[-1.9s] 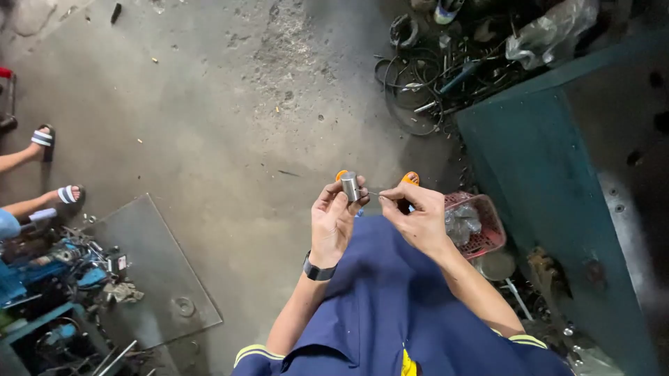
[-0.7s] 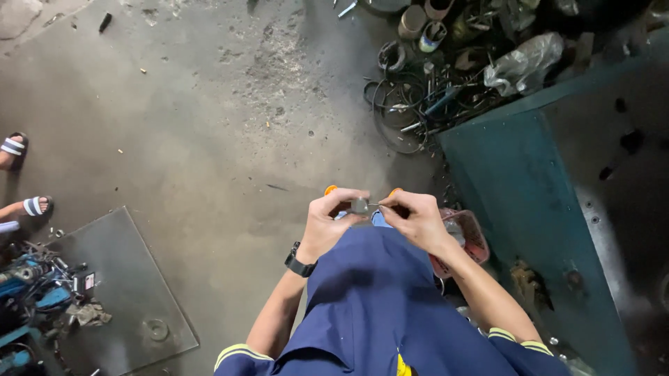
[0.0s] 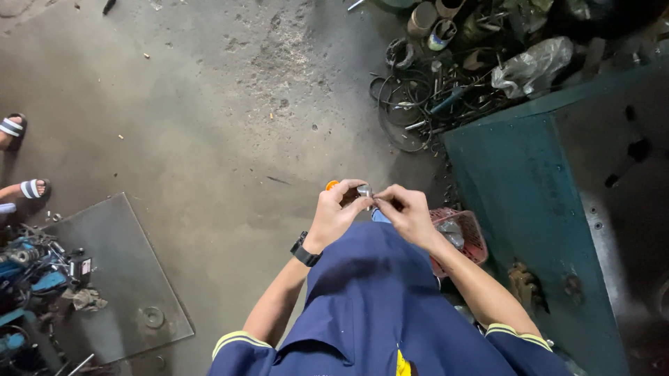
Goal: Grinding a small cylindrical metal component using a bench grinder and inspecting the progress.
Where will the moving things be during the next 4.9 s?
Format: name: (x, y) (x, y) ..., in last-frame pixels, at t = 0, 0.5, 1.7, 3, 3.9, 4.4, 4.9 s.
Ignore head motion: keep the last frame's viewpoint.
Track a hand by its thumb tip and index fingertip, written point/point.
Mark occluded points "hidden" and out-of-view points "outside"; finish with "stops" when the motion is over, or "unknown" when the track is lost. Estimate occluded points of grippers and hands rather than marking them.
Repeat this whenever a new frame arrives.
small shiny metal cylinder: (365, 193) (375, 185) (398, 172) (425, 190) (532, 232) (483, 151) (427, 165)
thin metal hand tool: (375, 198) (391, 187) (411, 178) hidden (534, 243) hidden hidden
left hand: (372, 199)/(369, 185) (360, 174)/(373, 176) (406, 214)/(395, 139) (429, 214)/(438, 175) (530, 238)/(540, 228) (487, 160)/(476, 152) (426, 174)/(430, 158)
right hand: (378, 200)/(375, 198) (389, 188)/(388, 188) (411, 177)/(411, 178) (432, 193)/(441, 201) (534, 241)/(536, 251) outside/(668, 343) unknown

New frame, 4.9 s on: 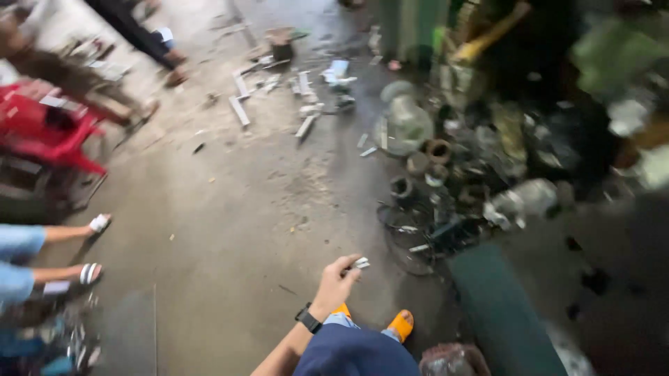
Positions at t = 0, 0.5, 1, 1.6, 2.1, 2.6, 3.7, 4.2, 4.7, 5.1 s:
small shiny metal cylinder: (360, 264) (253, 262) (109, 241) (16, 201) outside (194, 219) hidden hidden (279, 27) outside
left hand: (358, 272)/(363, 258) (247, 272)/(243, 257) (113, 250)/(88, 233) outside outside (190, 225)/(188, 213) unknown

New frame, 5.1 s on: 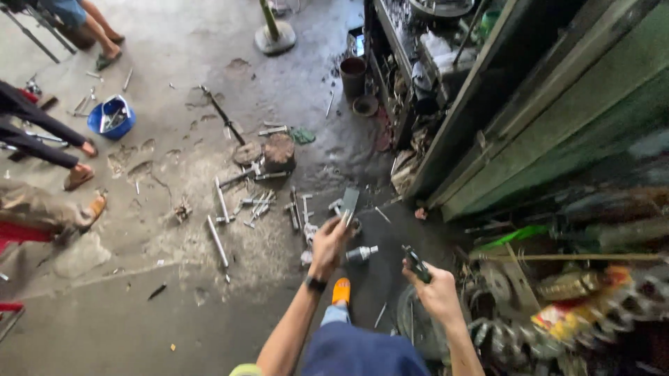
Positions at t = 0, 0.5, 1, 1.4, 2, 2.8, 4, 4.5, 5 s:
small shiny metal cylinder: (345, 219) (375, 220) (374, 221) (374, 220) (373, 221) (363, 231) (358, 240) (356, 237) (358, 164)
green air blow gun with coiled hose: (417, 266) (421, 282) (417, 281) (416, 280) (414, 281) (410, 290) (405, 286) (405, 285) (421, 283)
left hand: (346, 222)/(347, 215) (371, 224)/(372, 215) (372, 228)/(370, 214) (374, 228)/(370, 211) (373, 229)/(370, 212) (362, 237)/(361, 223) (359, 243)/(360, 230) (359, 243)/(362, 231) (349, 177)/(337, 160)
right hand: (404, 272)/(404, 264) (414, 286)/(413, 278) (408, 287)/(409, 283) (409, 286)/(409, 290) (410, 285)/(409, 293) (398, 294)/(402, 300) (398, 295)/(410, 306) (398, 291)/(408, 303) (407, 287)/(406, 264)

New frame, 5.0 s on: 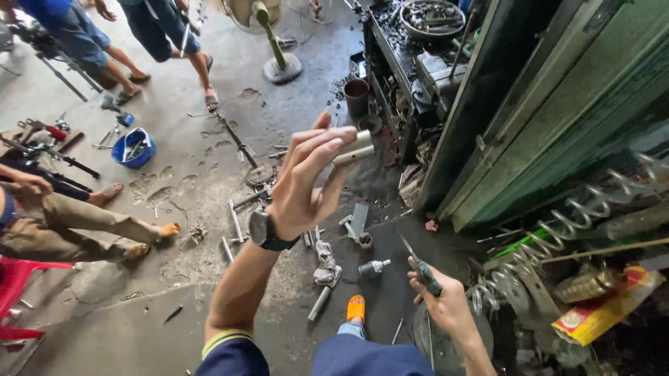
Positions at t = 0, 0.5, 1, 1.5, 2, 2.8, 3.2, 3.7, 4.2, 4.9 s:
small shiny metal cylinder: (353, 148) (366, 120) (333, 149) (331, 210) (330, 237) outside outside outside outside outside
green air blow gun with coiled hose: (426, 277) (422, 279) (450, 196) outside hidden hidden hidden hidden hidden hidden
left hand: (348, 163)/(335, 143) (359, 139)/(348, 117) (335, 164)/(334, 149) unknown
right hand: (414, 281)/(412, 260) (410, 286)/(410, 270) (436, 198)/(440, 197) outside (468, 70)/(476, 72) outside outside outside outside outside

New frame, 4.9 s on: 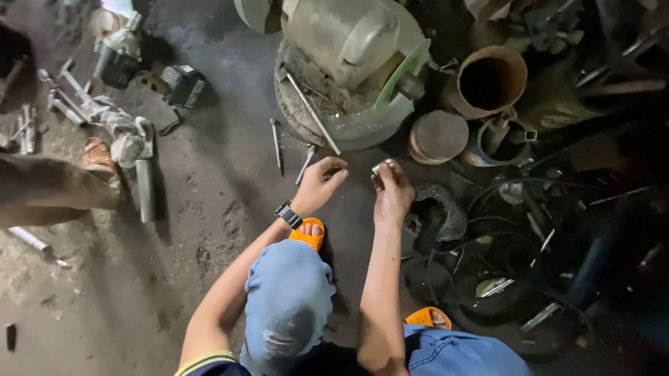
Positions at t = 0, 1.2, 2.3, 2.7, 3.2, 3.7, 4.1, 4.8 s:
small shiny metal cylinder: (382, 168) (381, 133) (380, 124) (378, 117) stops
left hand: (346, 171)/(347, 164) (384, 139)/(372, 131) (382, 131)/(372, 125) (376, 123)/(372, 122) (377, 124)/(371, 122) (371, 121)/(374, 127) (377, 124)/(373, 121) (380, 124)/(375, 121)
right hand: (383, 165)/(389, 162) (392, 132)/(383, 133) (389, 126)/(377, 131) (385, 116)/(375, 123) (387, 120)/(378, 125) (383, 111)/(381, 118) (387, 119)/(372, 125) (386, 120)/(375, 126)

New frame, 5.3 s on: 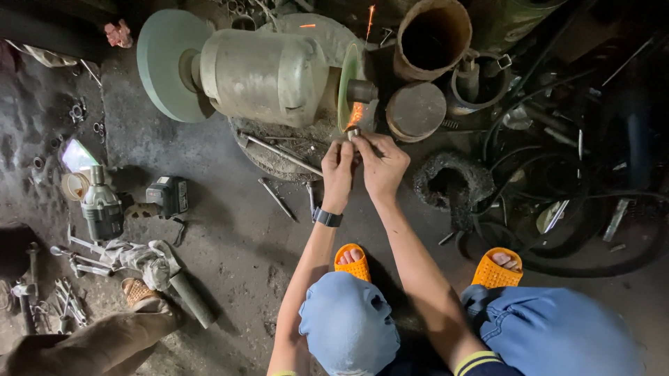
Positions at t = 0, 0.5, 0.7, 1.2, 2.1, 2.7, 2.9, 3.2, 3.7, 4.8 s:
small shiny metal cylinder: (353, 135) (352, 135) (352, 134) (352, 135) (354, 136) (369, 159) (362, 156) (364, 146) (352, 139) (354, 137)
left hand: (351, 142)/(355, 145) (351, 142)/(351, 140) (346, 143)/(352, 146) (351, 142)/(350, 142) (347, 142)/(350, 140) (371, 165)/(362, 149) (364, 159)/(360, 149) (365, 153)/(357, 145) (353, 146)/(347, 145) (348, 141)/(352, 141)
right hand: (356, 133)/(356, 138) (357, 135)/(354, 145) (352, 135)/(355, 139) (359, 135)/(353, 147) (353, 137)/(356, 140) (377, 148)/(371, 156) (373, 151)/(371, 147) (368, 150)/(363, 151) (356, 138)/(350, 145) (353, 136)/(357, 139)

